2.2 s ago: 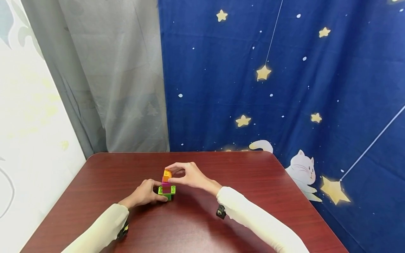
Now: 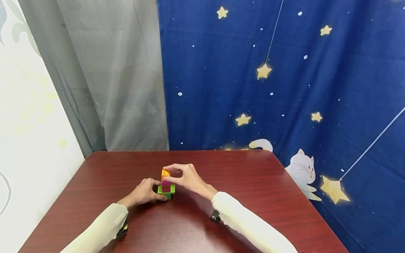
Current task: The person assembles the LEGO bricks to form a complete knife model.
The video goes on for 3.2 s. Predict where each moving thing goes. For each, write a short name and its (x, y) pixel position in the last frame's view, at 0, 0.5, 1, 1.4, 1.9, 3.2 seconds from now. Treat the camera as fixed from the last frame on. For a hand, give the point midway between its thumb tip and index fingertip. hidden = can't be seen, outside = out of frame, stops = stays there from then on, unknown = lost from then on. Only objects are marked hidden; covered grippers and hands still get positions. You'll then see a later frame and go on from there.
orange curved LEGO brick: (166, 174) (166, 176) (166, 175) (166, 175) (176, 168) (188, 168)
green and magenta LEGO knife assembly: (166, 189) (167, 190) (167, 189) (167, 190) (175, 186) (189, 184)
left hand: (163, 195) (163, 195) (163, 194) (163, 194) (169, 187) (182, 181)
right hand: (160, 174) (160, 176) (161, 177) (162, 179) (173, 172) (187, 175)

